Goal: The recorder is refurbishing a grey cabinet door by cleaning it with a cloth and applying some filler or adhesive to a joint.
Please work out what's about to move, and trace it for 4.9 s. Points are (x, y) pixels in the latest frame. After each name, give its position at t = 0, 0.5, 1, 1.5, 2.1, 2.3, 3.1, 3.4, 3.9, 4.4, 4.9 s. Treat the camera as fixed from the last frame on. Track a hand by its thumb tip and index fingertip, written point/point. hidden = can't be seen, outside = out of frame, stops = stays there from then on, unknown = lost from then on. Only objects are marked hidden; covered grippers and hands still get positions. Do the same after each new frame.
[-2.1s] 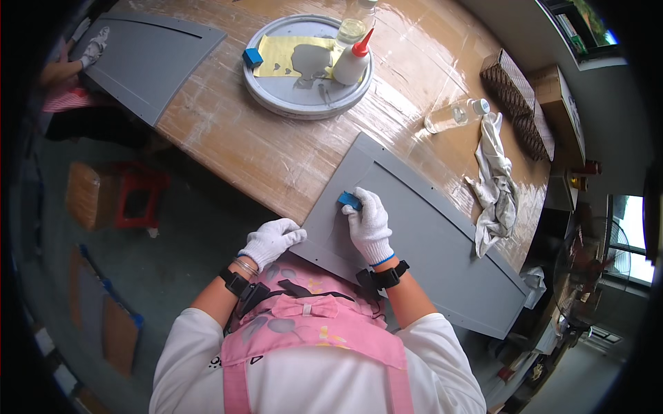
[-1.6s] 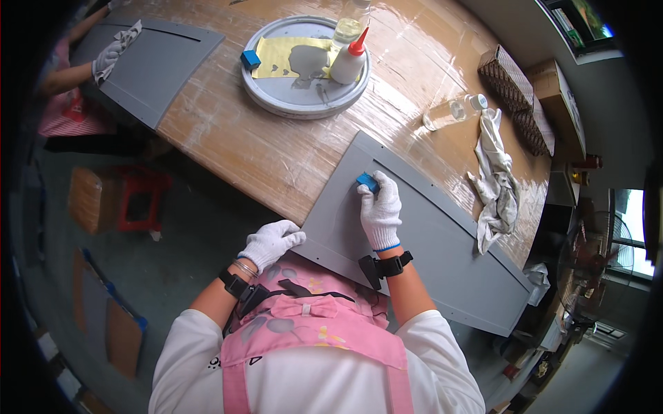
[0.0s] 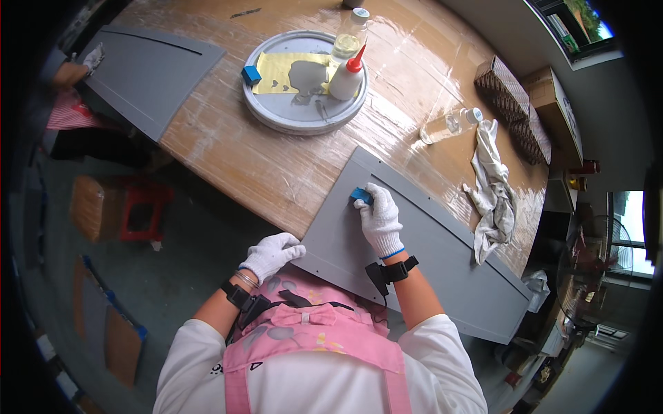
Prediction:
small blue sanding block: (360, 197) (341, 226) (336, 242) (334, 251) (338, 241) (331, 255) (358, 229) (337, 234) (274, 222) (263, 235) (280, 230)
stained off-white cloth: (493, 209) (493, 209) (493, 209) (493, 209) (493, 209) (493, 209) (493, 209) (493, 209) (493, 209) (481, 205) (469, 240)
left hand: (305, 250)/(299, 248) (304, 251)/(297, 247) (305, 250)/(299, 248) (305, 250)/(299, 247) (304, 250)/(297, 247) (303, 252)/(297, 250) (299, 252)/(295, 249) (297, 249)/(293, 223) (288, 232)/(283, 216) (275, 238)/(265, 224) (292, 232)/(279, 217)
right hand: (363, 203)/(368, 186) (343, 233)/(348, 215) (339, 247)/(343, 229) (336, 259)/(341, 240) (336, 249)/(344, 231) (333, 262)/(339, 244) (354, 235)/(370, 221) (352, 233)/(330, 234) (397, 203)/(383, 203) (486, 202)/(511, 203) (495, 242)/(489, 226)

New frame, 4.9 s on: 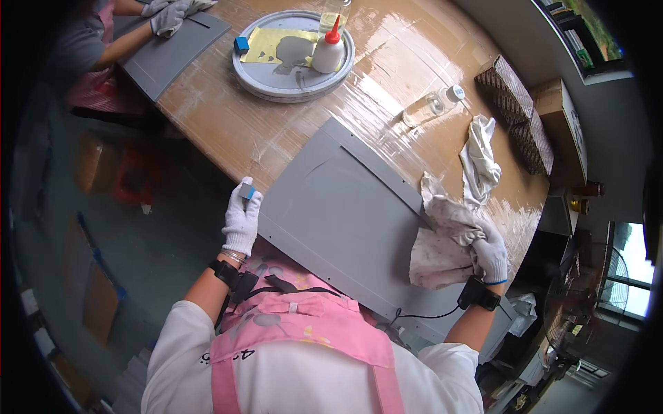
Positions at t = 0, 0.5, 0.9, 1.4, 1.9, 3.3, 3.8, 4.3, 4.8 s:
small blue sanding block: (247, 191) (262, 195) (265, 196) (266, 195) (264, 195) (263, 196) (260, 200) (253, 202) (250, 191)
stained off-white cloth: (448, 236) (351, 212) (345, 223) (352, 218) (347, 225) (317, 230) (325, 223) (327, 219) (468, 216)
left hand: (257, 195)/(248, 180) (269, 199)/(259, 183) (270, 200)/(260, 184) (269, 200)/(261, 183) (271, 201)/(260, 183) (268, 202)/(259, 184) (268, 206)/(259, 187) (265, 202)/(257, 185) (257, 198)/(252, 179)
right hand: (475, 241)/(471, 223) (341, 180)/(350, 152) (332, 193)/(325, 170) (346, 182)/(339, 161) (335, 200)/(327, 176) (301, 217)/(304, 201) (323, 170)/(332, 164) (323, 178)/(329, 170) (465, 183)/(483, 164)

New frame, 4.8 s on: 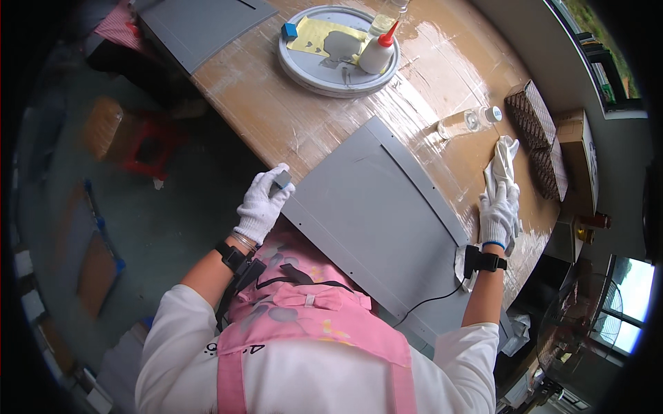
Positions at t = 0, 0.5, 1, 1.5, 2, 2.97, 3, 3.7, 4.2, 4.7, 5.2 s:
small blue sanding block: (281, 180) (309, 205) (345, 227) (339, 217) (331, 212) (340, 225) (340, 226) (381, 267) (392, 278) (408, 296) (425, 312)
left hand: (287, 188)/(284, 168) (312, 220)/(317, 190) (280, 208)/(278, 183) (285, 213)/(289, 196) (272, 213)/(277, 199) (257, 211)/(260, 200) (257, 211)/(260, 199) (222, 214)/(222, 206) (217, 213)/(218, 208) (237, 241)/(237, 235) (248, 261)/(245, 253)
right hand: (487, 198)/(505, 182) (324, 206)/(305, 216) (354, 218)/(349, 215) (336, 217)/(348, 200) (328, 217)/(336, 199) (342, 235)/(348, 216) (340, 233)/(346, 214) (380, 270)/(388, 255) (391, 282)/(400, 267) (407, 301)/(416, 286) (424, 314)/(434, 303)

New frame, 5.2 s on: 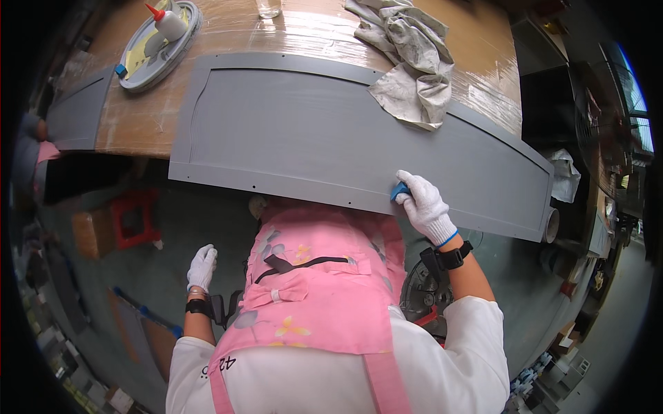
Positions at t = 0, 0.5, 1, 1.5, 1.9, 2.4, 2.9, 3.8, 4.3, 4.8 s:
small blue sanding block: (400, 191) (438, 201) (453, 206) (470, 212) (491, 217) (505, 220) (514, 225) (530, 230) stops
left hand: (213, 250)/(213, 245) (227, 247)/(226, 242) (228, 237)/(228, 233) (239, 223)/(238, 220) (292, 246)/(288, 242) (314, 261)/(307, 256) (328, 234)/(321, 234) (372, 242)/(360, 240) (375, 242)/(363, 239) (372, 238)/(360, 235)
right hand: (402, 195)/(401, 173) (436, 204)/(437, 184) (455, 210)/(458, 191) (470, 216)/(476, 198) (489, 221)/(492, 204) (504, 222)/(506, 207) (511, 228)/(515, 214) (529, 232)/(533, 219) (535, 235)/(538, 222) (535, 235)/(539, 223)

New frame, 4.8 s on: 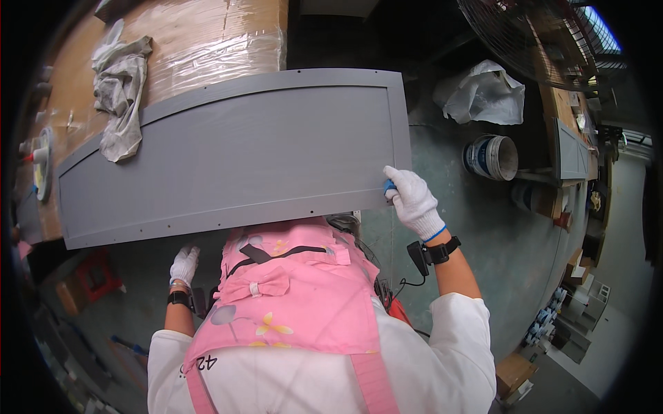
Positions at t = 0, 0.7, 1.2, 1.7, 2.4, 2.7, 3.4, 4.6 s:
small blue sanding block: (390, 187) (385, 188) (356, 191) (398, 186) (394, 134) (393, 143) (389, 93) (394, 91)
left hand: (195, 248)/(194, 246) (196, 246)/(194, 245) (197, 244)/(196, 242) (203, 246)/(201, 245) (152, 241)/(164, 237) (141, 232)/(148, 231) stops
right hand: (396, 190)/(390, 171) (390, 193)/(384, 172) (363, 195)/(357, 173) (405, 193)/(400, 173) (399, 138)/(394, 122) (399, 144)/(393, 132) (394, 95)/(390, 84) (394, 99)/(396, 82)

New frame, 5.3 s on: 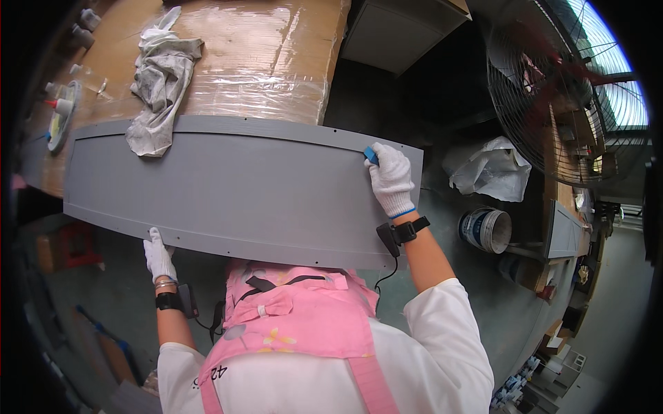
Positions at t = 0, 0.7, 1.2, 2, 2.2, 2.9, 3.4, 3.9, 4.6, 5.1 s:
small blue sanding block: (371, 156) (230, 135) (243, 134) (219, 139) (197, 137) (136, 136) (113, 138) (94, 139) (83, 140) (82, 141)
stained off-white cloth: (162, 93) (162, 93) (161, 100) (174, 54) stops
left hand: (151, 228)/(151, 232) (113, 244)/(122, 244) (138, 180)/(134, 139) (143, 94)/(136, 61) (100, 130)/(91, 107) (76, 208)/(74, 201) (77, 206)/(77, 196) stops
right hand: (371, 160)/(374, 154) (235, 140)/(231, 135) (248, 140)/(244, 133) (222, 149)/(219, 132) (200, 147)/(196, 132) (141, 142)/(131, 129) (118, 143)/(108, 133) (100, 143)/(90, 134) (87, 142)/(80, 134) (85, 143)/(79, 135)

